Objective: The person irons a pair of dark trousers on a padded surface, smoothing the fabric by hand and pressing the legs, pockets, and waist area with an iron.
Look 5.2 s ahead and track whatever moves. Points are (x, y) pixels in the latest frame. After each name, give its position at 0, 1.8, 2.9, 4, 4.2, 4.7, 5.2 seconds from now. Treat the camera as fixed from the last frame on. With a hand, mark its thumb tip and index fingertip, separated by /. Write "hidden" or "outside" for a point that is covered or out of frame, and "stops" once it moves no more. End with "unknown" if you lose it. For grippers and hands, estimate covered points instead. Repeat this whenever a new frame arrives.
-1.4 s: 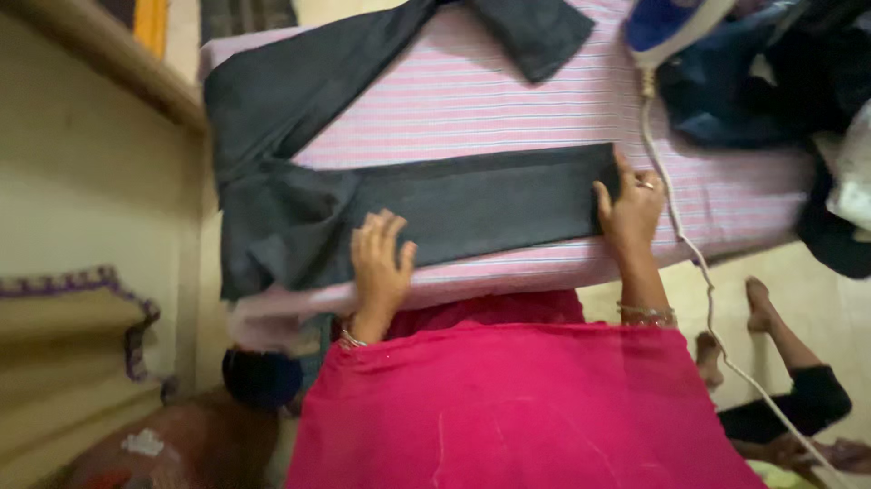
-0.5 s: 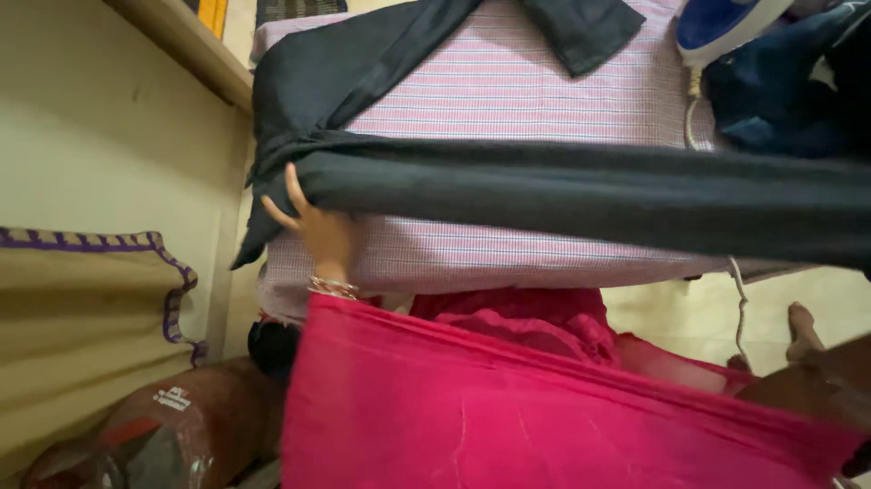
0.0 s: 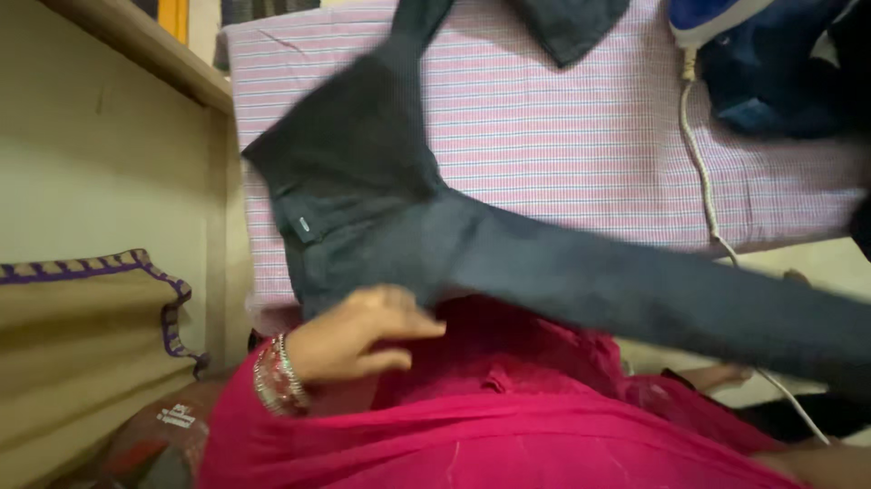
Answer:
dark grey trousers: (422, 211) (428, 176) (404, 167) (412, 152) (407, 168) (389, 149) (381, 162)
blue and white iron: (710, 18) (710, 18) outside (720, 32) (686, 40) (558, 89) (365, 106)
left hand: (405, 367)/(431, 334) (236, 178)/(221, 182) (342, 205)/(312, 182) (497, 93)/(499, 96) (482, 111)/(484, 114) (486, 206)/(470, 158) (488, 202)/(480, 172)
right hand: (738, 214)/(745, 192) outside outside (736, 73)/(780, 44) (700, 73)/(760, 30) (558, 96)/(579, 45) (352, 113)/(337, 73)

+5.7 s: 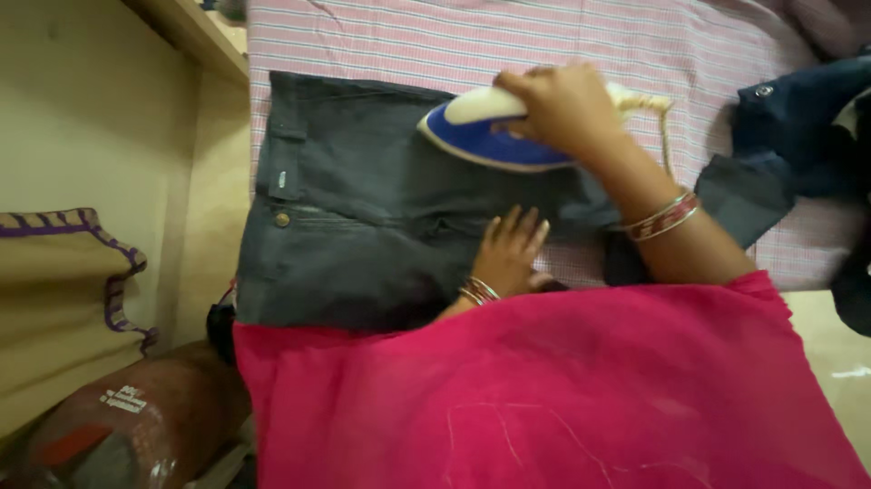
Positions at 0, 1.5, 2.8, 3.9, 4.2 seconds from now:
blue and white iron: (514, 129) (337, 145) (466, 102) (414, 131) (501, 176)
left hand: (543, 271)/(546, 217) (287, 189)/(264, 169) (367, 150)/(336, 118) (353, 160)/(311, 124) (354, 161)/(318, 125)
right hand: (492, 130)/(495, 84) (306, 151)/(306, 108) (445, 92)/(458, 54) (387, 127)/(394, 91) (486, 178)/(490, 140)

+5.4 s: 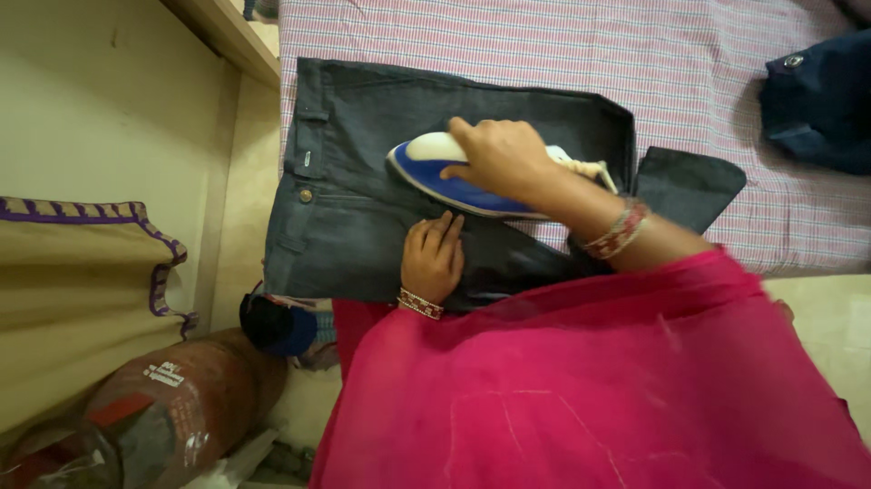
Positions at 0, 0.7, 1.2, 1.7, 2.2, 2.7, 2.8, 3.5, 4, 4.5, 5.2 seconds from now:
blue and white iron: (474, 174) (487, 185) (473, 163) (474, 128) (444, 75) (390, 73) (399, 76) (358, 73) (351, 99) (480, 101) (468, 152)
left hand: (456, 240)/(458, 217) (454, 236)/(455, 213) (407, 117)/(392, 90) (424, 133)/(404, 98) (401, 129)/(327, 97) (400, 129)/(324, 100) (401, 129)/(324, 99) (370, 114)/(300, 97) (372, 117)/(300, 100) (402, 130)/(351, 95) (468, 249)/(455, 217)
right hand: (445, 174)/(465, 136) (466, 166)/(445, 133) (458, 139)/(426, 101) (456, 101)/(428, 58) (409, 81)/(423, 30) (350, 83)/(349, 32) (362, 83)/(358, 35) (327, 64)/(303, 19) (320, 88)/(292, 48) (454, 74)/(452, 24) (442, 160)/(415, 118)

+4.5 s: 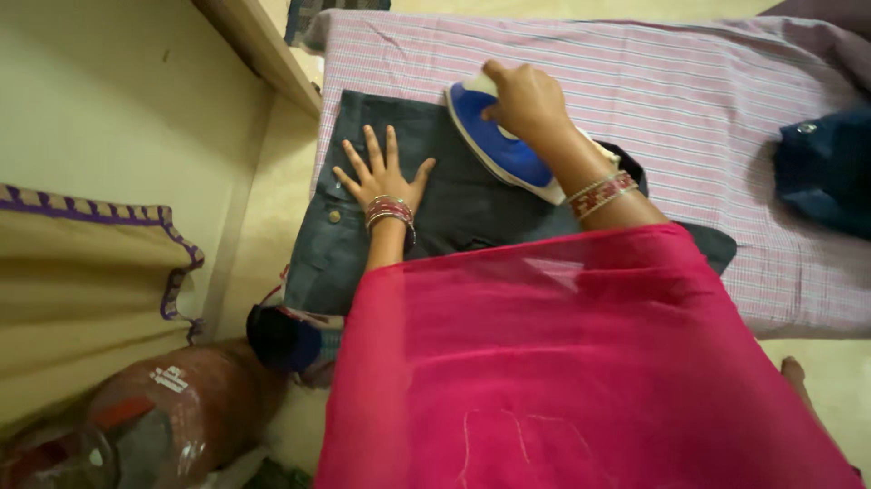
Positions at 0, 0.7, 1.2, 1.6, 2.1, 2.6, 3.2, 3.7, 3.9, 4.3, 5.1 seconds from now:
dark grey trousers: (476, 211) (476, 211) (476, 211) (476, 211) (476, 211) (476, 211) (476, 211) (476, 211) (476, 211) (494, 219) (466, 190)
blue and white iron: (508, 140) (503, 187) (535, 241) (572, 207) (688, 157) outside outside stops
left hand: (432, 161)/(387, 125) (484, 278)/(475, 247) (473, 271)/(467, 246) (498, 172)/(488, 144) (510, 182)/(497, 146) (512, 190)/(495, 150) (508, 192)/(492, 152) (472, 179)/(462, 141) (373, 126)/(309, 106) (358, 142)/(322, 132) (384, 194)/(362, 151)
right hand: (485, 114)/(487, 69) (467, 192)/(445, 152) (500, 231)/(498, 190) (533, 185)/(556, 145) (641, 140)/(678, 111) (805, 99)/(865, 81) (794, 125)/outside (535, 214)/(554, 177) (604, 228)/(630, 193) (667, 221)/(690, 204) (688, 157)/(722, 115)

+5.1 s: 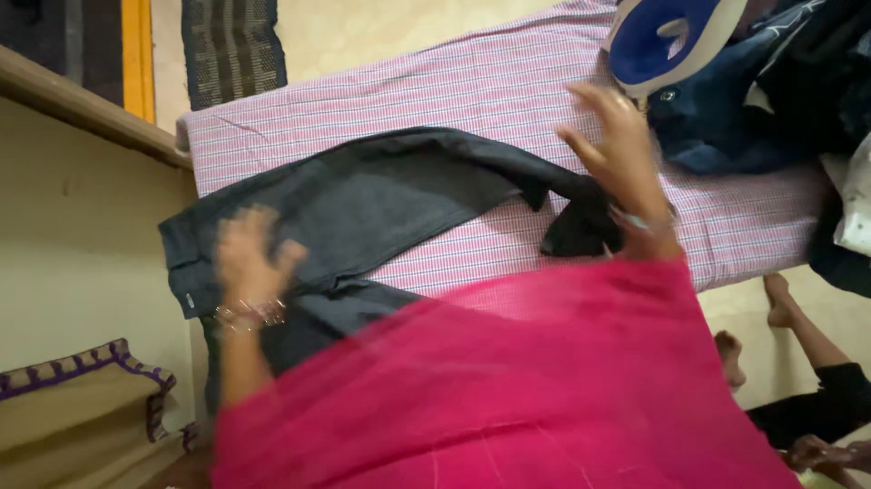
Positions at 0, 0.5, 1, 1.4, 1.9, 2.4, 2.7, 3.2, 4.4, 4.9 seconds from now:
dark grey trousers: (381, 224) (380, 224) (405, 254) (396, 250) (395, 257) (386, 247) (392, 238) (413, 248) (421, 257) (421, 257)
blue and white iron: (670, 38) (670, 38) (670, 38) (670, 38) (670, 38) (670, 38) (670, 38) (698, 5) hidden (401, 300)
left hand: (301, 256)/(266, 223) (354, 273)/(351, 264) (312, 287)/(312, 284) (318, 295)/(319, 289) (303, 283)/(305, 271) (283, 310)/(279, 295) (285, 304)/(277, 290) (585, 208)/(572, 155) (594, 233)/(603, 188) (352, 196)/(347, 173)
right hand: (557, 139)/(573, 92) (620, 233)/(640, 224) (724, 180)/(717, 180) (693, 173)/(691, 167) (549, 239)/(527, 229) (491, 300)/(484, 289) (682, 85)/(723, 57) (654, 45)/(685, 25) unknown

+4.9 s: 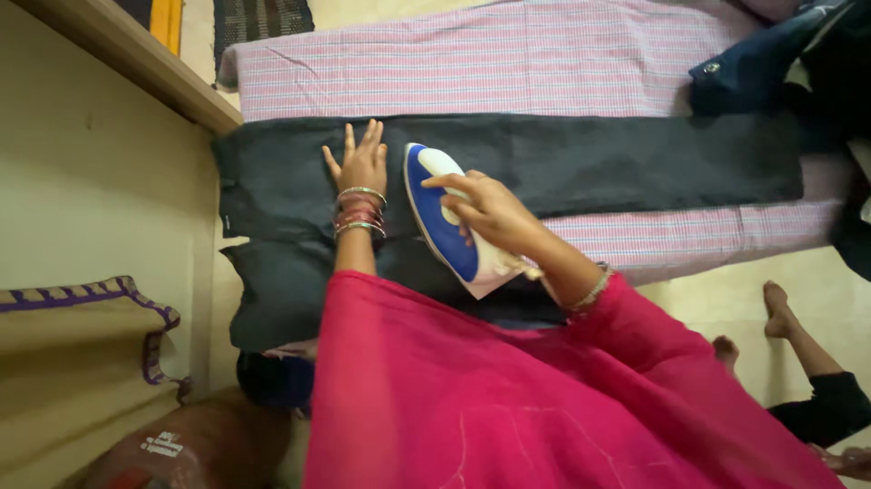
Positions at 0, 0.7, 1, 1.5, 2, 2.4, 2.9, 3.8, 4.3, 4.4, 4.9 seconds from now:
blue and white iron: (456, 217) (442, 185) (474, 179) (510, 198) (498, 153) (513, 156) (537, 199) (557, 159) (587, 177) (584, 167) (605, 170)
left hand: (383, 147)/(380, 124) (394, 157)/(379, 130) (424, 139)/(417, 115) (448, 152)/(434, 118) (450, 156)/(449, 127) (461, 159)/(458, 128) (467, 158)/(463, 125) (487, 166)/(467, 123) (489, 164)/(468, 122) (489, 164)/(468, 122) (500, 167)/(483, 122)
right hand: (447, 201)/(429, 182) (432, 165)/(416, 137) (463, 166)/(446, 136) (494, 179)/(478, 151) (482, 128)/(472, 99) (496, 137)/(482, 110) (524, 187)/(510, 159) (547, 143)/(535, 114) (571, 173)/(556, 143) (573, 165)/(557, 135) (589, 167)/(577, 139)

